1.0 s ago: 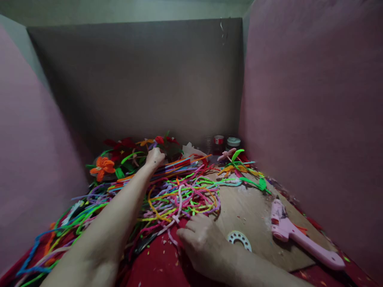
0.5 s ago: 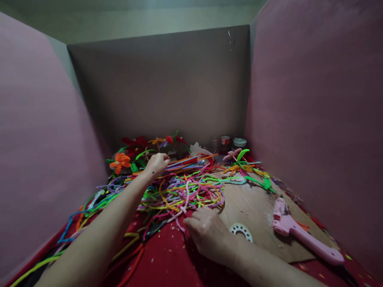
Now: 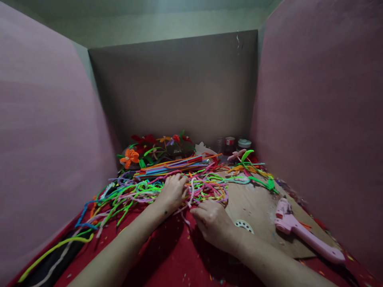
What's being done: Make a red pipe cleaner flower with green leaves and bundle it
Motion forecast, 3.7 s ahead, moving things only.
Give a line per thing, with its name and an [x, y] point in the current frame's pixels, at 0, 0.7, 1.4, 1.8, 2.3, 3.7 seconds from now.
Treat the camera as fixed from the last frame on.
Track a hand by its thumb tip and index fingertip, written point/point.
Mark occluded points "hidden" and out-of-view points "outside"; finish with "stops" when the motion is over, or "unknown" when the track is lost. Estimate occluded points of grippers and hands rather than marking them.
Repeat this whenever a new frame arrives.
red pipe cleaner: hidden [193, 160] [188, 161] [184, 162] [190, 159] [203, 155]
left hand: [187, 187]/[189, 184] [165, 174]/[163, 164] [166, 173]/[168, 167] [167, 172]/[165, 168] [165, 175]/[166, 171] [166, 176]/[166, 170]
right hand: [197, 218]/[195, 222] [212, 162]/[214, 158] [209, 163]/[207, 163] [200, 166]/[198, 166] [208, 153]/[207, 153] [215, 157]/[218, 156]

